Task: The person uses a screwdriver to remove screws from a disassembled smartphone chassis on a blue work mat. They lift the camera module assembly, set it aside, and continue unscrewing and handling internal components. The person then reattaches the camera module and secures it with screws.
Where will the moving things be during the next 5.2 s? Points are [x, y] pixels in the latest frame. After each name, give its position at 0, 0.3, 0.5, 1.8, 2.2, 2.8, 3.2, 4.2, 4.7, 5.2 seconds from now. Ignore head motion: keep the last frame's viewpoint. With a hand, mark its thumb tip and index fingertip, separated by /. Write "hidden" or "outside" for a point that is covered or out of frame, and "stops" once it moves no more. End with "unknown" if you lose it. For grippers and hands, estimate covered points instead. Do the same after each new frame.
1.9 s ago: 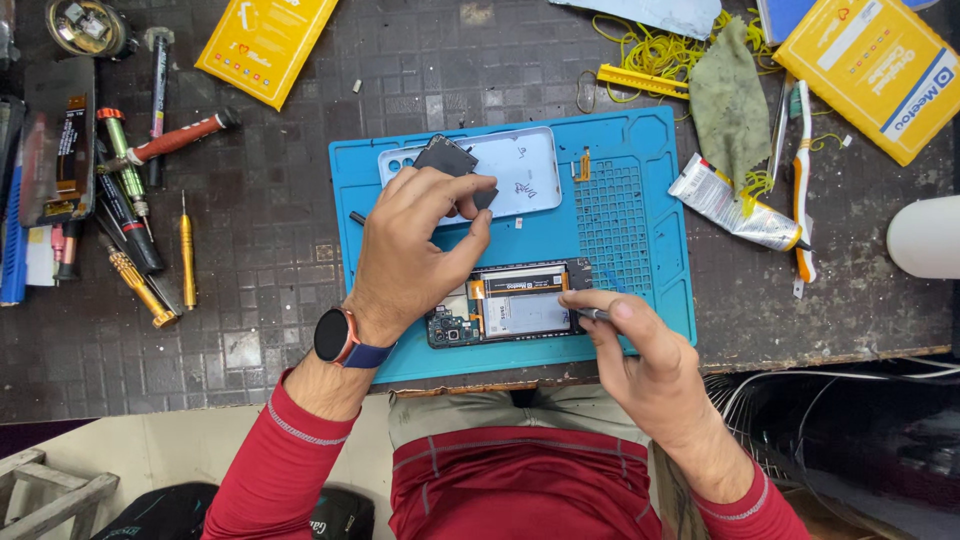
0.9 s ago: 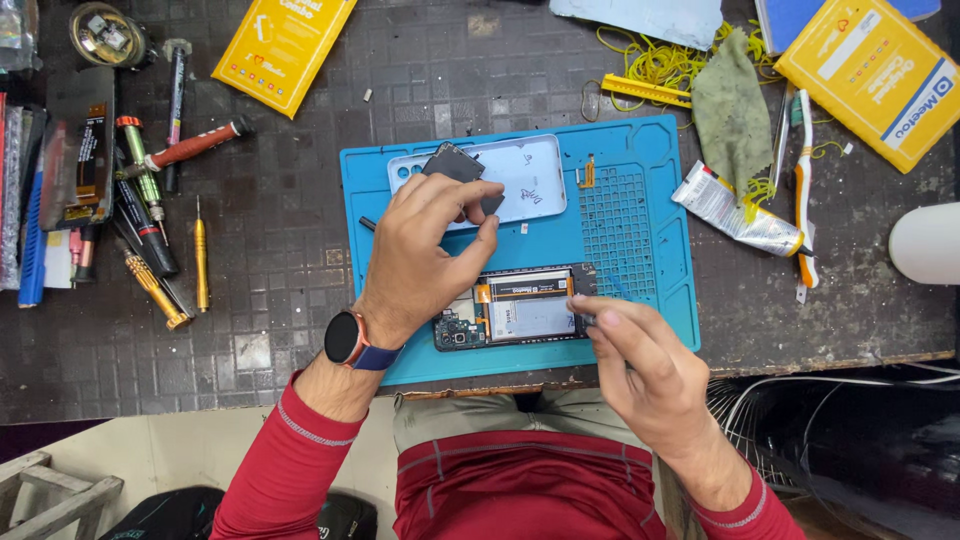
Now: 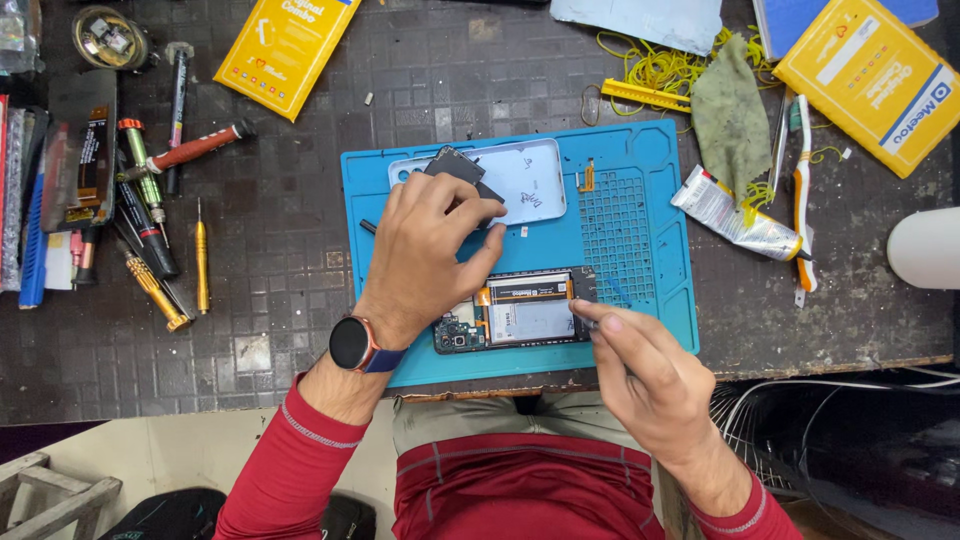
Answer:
silver precision screwdriver: [595, 321] [600, 322] [604, 315] [601, 317] [601, 321] [616, 313] [592, 320] [764, 309] [739, 407] [738, 399]
left hand: [498, 230]/[497, 215] [499, 233]/[500, 214] [499, 234]/[500, 211] [495, 224]/[491, 214] [487, 207]/[480, 202] [480, 203]/[472, 207] [477, 202]/[471, 204] [449, 218]/[461, 232] [575, 342]/[584, 366] [583, 346]/[588, 366]
right hand: [593, 330]/[611, 313] [591, 329]/[623, 314] [584, 320]/[628, 301] [584, 324]/[631, 302] [595, 332]/[629, 313] [577, 317]/[641, 293] [594, 326]/[607, 306] [692, 308]/[864, 303] [642, 374]/[869, 432] [646, 365]/[862, 433]

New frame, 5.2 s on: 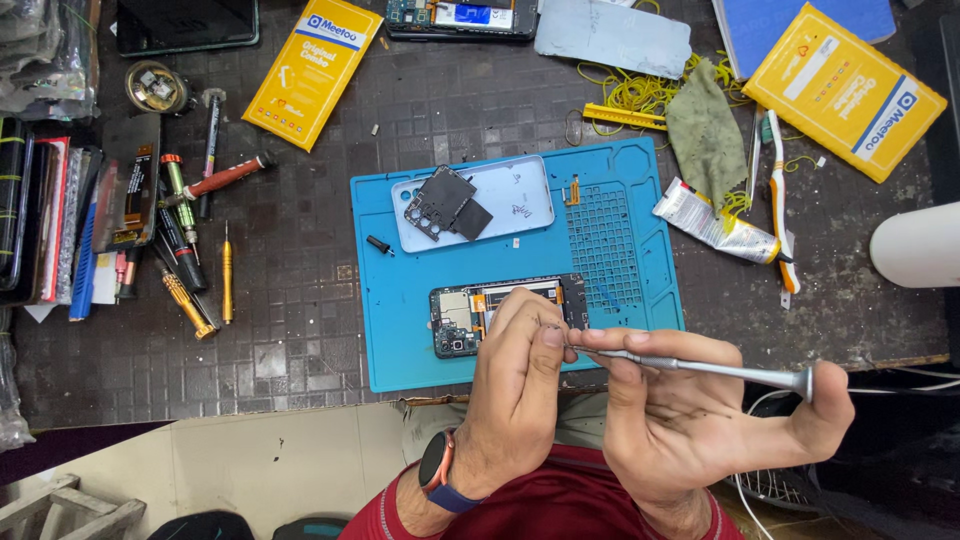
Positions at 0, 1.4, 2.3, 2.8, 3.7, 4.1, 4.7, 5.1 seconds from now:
silver precision screwdriver: [698, 366] [679, 321] [642, 267] [641, 276] [632, 281] [608, 288] [599, 282] [608, 279]
left hand: [553, 324]/[564, 349] [580, 320]/[558, 258] stops
right hand: [619, 345]/[799, 380] [634, 321]/[742, 309] [609, 279]/[697, 238] [613, 283]/[692, 244] [604, 290]/[676, 254] [594, 296]/[629, 272] [591, 290]/[620, 259] [594, 287]/[633, 249]

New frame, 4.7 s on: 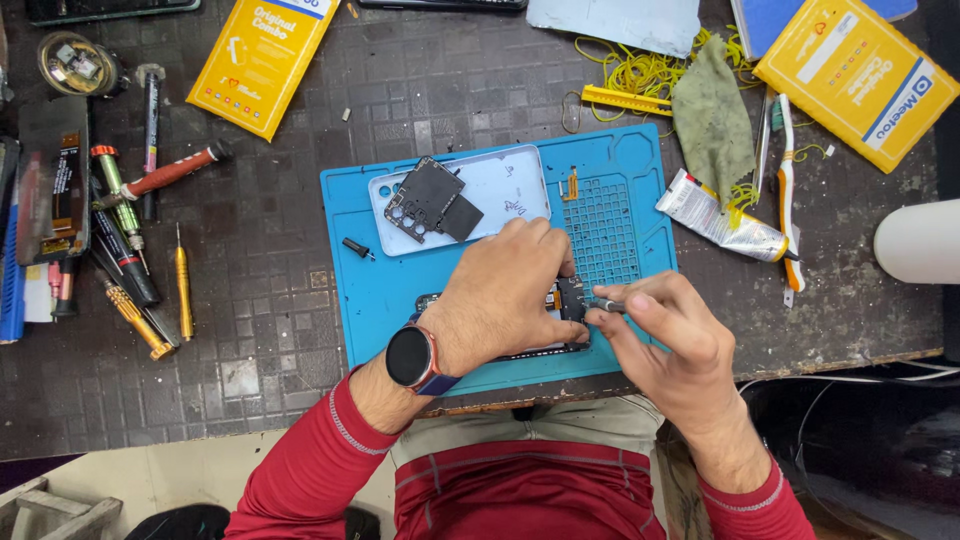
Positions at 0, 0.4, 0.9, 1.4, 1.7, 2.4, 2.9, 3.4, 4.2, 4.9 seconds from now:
silver precision screwdriver: [609, 305] [619, 301] [622, 304] [618, 307] [619, 303] [619, 302] [624, 303] [640, 313] [662, 300] [671, 301]
left hand: [578, 340]/[556, 272] [578, 340]/[557, 274] [579, 341]/[558, 274] [581, 341]/[560, 276] [582, 340]/[562, 274] [580, 337]/[560, 272] [580, 339]/[560, 272] [582, 343]/[561, 275] [433, 249]/[435, 160] [428, 256]/[428, 177]
right hand: [596, 306]/[637, 287] [600, 304]/[652, 276] [599, 311]/[653, 284] [599, 313]/[652, 291] [613, 312]/[651, 280] [598, 307]/[648, 279] [605, 310]/[658, 281] [614, 317]/[690, 305] [638, 305]/[723, 284] [643, 307]/[727, 288]

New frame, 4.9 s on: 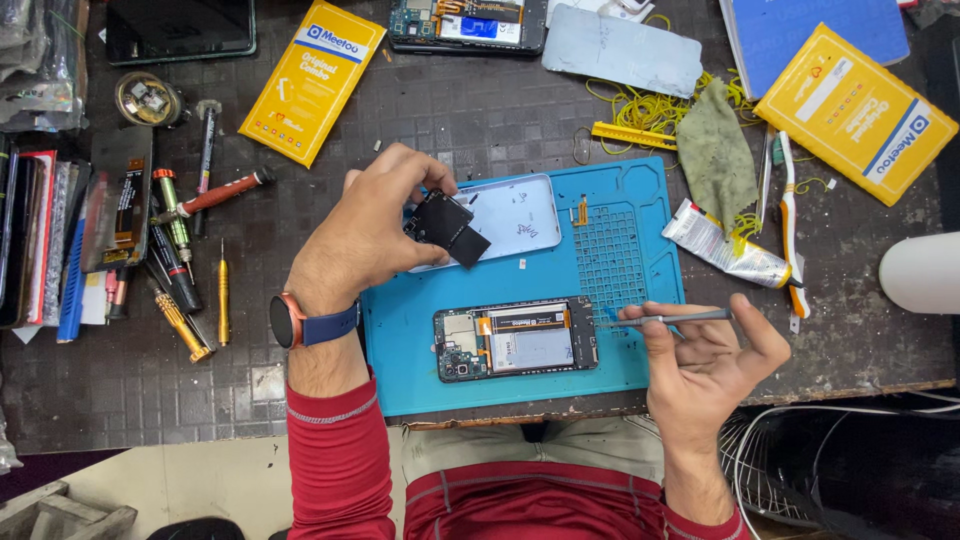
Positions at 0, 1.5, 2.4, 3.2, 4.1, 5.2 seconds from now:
silver precision screwdriver: [675, 318] [697, 299] [705, 298] [713, 292] [576, 188] [679, 340]
black camera and motherboard cover: [446, 226] [379, 163] [382, 162] [380, 168] stops
left hand: [447, 270]/[449, 198] [361, 157]/[344, 119] [355, 154]/[338, 130] [354, 149]/[338, 134] [363, 150]/[347, 136] [358, 165]/[334, 149]
right hand: [648, 323]/[727, 306] [672, 303]/[766, 274] [685, 300]/[776, 273] [677, 294]/[809, 278] [557, 197]/[606, 155] [655, 348]/[732, 299]

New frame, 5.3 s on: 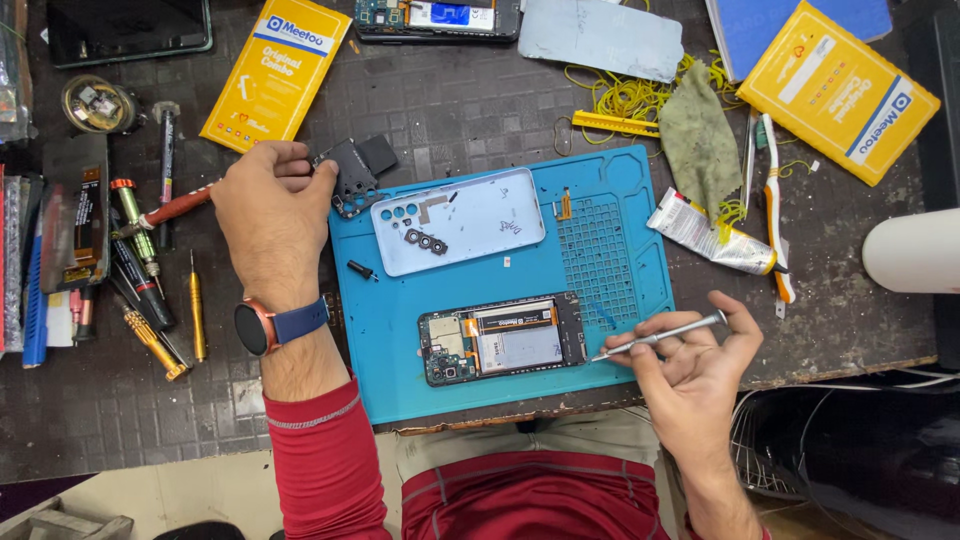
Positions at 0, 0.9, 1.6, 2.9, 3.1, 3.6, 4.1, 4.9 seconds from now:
silver precision screwdriver: [660, 336] [663, 348] [607, 376] [605, 375] [602, 371] [601, 365] [598, 372] [601, 380]
left hand: [331, 167]/[300, 151] [334, 166]/[302, 151] [339, 168]/[304, 151] [348, 170]/[309, 153] [347, 169]/[309, 154] [350, 171]/[310, 154] [363, 183]/[311, 160] [363, 179]/[308, 153]
right hand: [639, 345]/[710, 292] [636, 356]/[717, 314] [603, 382]/[633, 372] [600, 378]/[628, 364] [606, 380]/[624, 365] [598, 377]/[632, 358] [598, 385]/[619, 372] [589, 379]/[618, 376]

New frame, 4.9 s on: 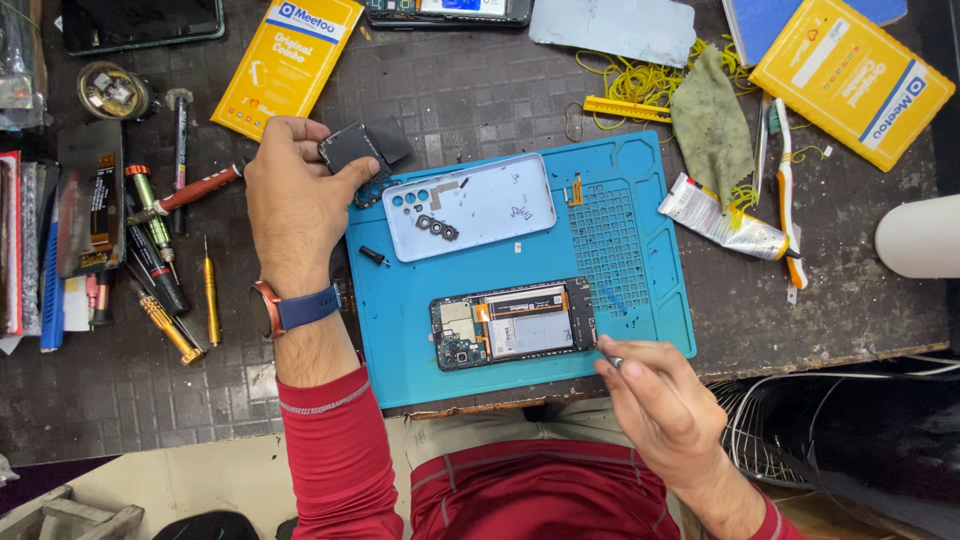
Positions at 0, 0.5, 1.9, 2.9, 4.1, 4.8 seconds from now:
silver precision screwdriver: [614, 360] [619, 353] [722, 187] stops
black camera and motherboard cover: [363, 154] [366, 143] [483, 316] [457, 337] [482, 322] [548, 319]
opened smartphone chassis: [513, 324] [513, 324] [513, 324] [509, 329] [522, 323] [571, 330]
left hand: [373, 164]/[318, 138] [358, 140]/[319, 120] [476, 273]/[480, 253] [422, 356]/[404, 322] [472, 340]/[458, 316] [533, 340]/[525, 305]
right hand: [599, 364]/[630, 357] [603, 354]/[660, 342] [490, 373]/[514, 260] [479, 389]/[458, 296] [482, 357]/[499, 280] [551, 354]/[578, 268]

